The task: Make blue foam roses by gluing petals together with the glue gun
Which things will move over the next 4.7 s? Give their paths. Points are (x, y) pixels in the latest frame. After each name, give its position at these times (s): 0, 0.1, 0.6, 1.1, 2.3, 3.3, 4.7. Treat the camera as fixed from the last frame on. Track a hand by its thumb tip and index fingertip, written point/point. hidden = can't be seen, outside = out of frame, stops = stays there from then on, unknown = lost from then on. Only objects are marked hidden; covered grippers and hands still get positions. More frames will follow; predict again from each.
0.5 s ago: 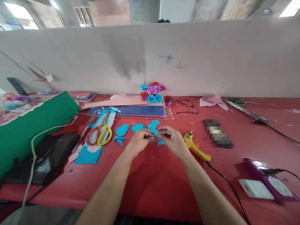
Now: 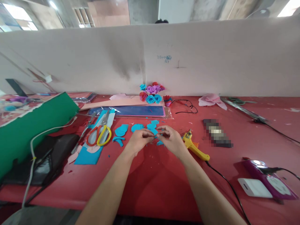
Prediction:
thin rolled blue foam rose core: (156, 136) (156, 136) (157, 134) (156, 133) (157, 134) (158, 131) (158, 130)
left hand: (155, 137)/(156, 138) (155, 137)/(156, 138) (153, 134)/(155, 136) (155, 134)/(157, 135) (156, 135)/(157, 136) (159, 134)/(160, 134) (161, 134)/(163, 133)

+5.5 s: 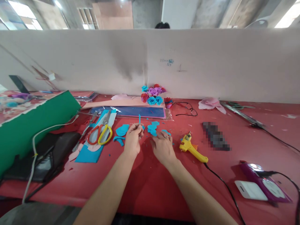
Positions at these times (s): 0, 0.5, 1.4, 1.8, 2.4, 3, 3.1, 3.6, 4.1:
thin rolled blue foam rose core: (140, 121) (147, 124) (143, 124) (140, 124) (141, 124) (144, 124) (142, 123) (132, 122) (135, 123)
left hand: (143, 126)/(143, 126) (150, 129)/(148, 131) (153, 133)/(152, 131) (152, 133)/(150, 130) (150, 133)/(150, 130) (156, 133)/(155, 132) (156, 132)/(154, 131) (147, 127)/(144, 126) (148, 126)/(146, 128)
right hand: (153, 141)/(151, 138) (158, 135)/(157, 131) (157, 133)/(157, 133) (158, 133)/(158, 132) (160, 133)/(159, 133) (158, 134)/(156, 133) (156, 135)/(155, 130) (160, 135)/(156, 132) (145, 148)/(144, 149)

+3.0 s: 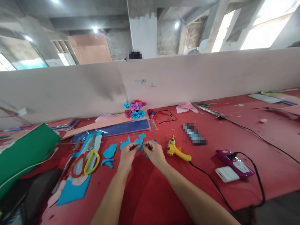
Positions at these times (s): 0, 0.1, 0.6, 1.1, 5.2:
thin rolled blue foam rose core: (129, 140) (127, 140) (118, 141) (120, 141) (130, 141)
blue foam petal: (140, 145) (139, 144) (137, 145) (136, 147) (147, 153)
left hand: (141, 145)/(141, 145) (141, 145)/(140, 145) (133, 142)/(131, 142) (134, 141)/(133, 144) (141, 147)/(141, 147)
right hand: (144, 146)/(142, 146) (142, 147)/(141, 143) (146, 146)/(142, 144) (134, 163)/(134, 166) (177, 202)/(175, 208)

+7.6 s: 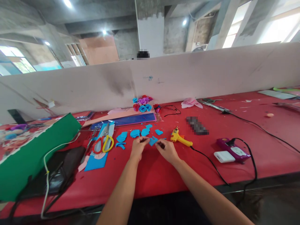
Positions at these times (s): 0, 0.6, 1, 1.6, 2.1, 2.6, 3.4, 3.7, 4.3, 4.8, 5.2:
blue foam petal: (153, 141) (152, 140) (148, 144) (148, 144) (148, 144) (148, 144) (148, 144) (148, 147) stops
yellow glue gun: (179, 138) (179, 138) (179, 138) (179, 138) (177, 137) (177, 138) (180, 138) (179, 138) (163, 145) stops
left hand: (151, 139)/(149, 139) (148, 138)/(146, 138) (148, 140)/(145, 139) (147, 141)/(145, 141) (147, 141)/(145, 141) (149, 141)/(146, 141) (147, 143)/(146, 143) (147, 144)/(147, 144) stops
right hand: (157, 144)/(155, 146) (157, 144)/(156, 146) (157, 144)/(156, 146) (163, 141)/(163, 145) (179, 141)/(179, 136) (179, 141)/(179, 137) (181, 142)/(180, 139) (174, 144)/(177, 149) (160, 151)/(165, 156) (158, 151)/(161, 153) (160, 150)/(164, 155)

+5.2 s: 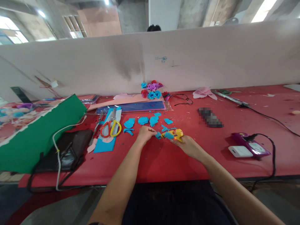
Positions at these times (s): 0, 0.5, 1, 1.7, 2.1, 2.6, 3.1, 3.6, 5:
thin rolled blue foam rose core: hidden hidden hidden hidden hidden hidden (152, 117) (157, 120) (159, 123)
blue foam petal: (158, 135) (158, 135) (159, 136) (159, 130) (158, 129) (160, 129) (163, 124) (164, 120) (162, 122)
yellow glue gun: (175, 134) (177, 132) (178, 133) (184, 126) (189, 129) stops
left hand: (156, 134)/(156, 133) (156, 134)/(156, 133) (157, 133)/(156, 133) (156, 128)/(156, 127) (157, 128)/(156, 123) (157, 130)/(159, 123) (156, 121)/(155, 124) (158, 122)/(158, 125) (159, 124)/(157, 124)
right hand: (172, 139)/(175, 144) (173, 138)/(178, 143) (174, 138)/(180, 144) (190, 131)/(187, 125) (160, 129)/(155, 127) (164, 129)/(157, 129) (165, 122)/(161, 122) (167, 117)/(165, 117) (165, 118)/(163, 119)

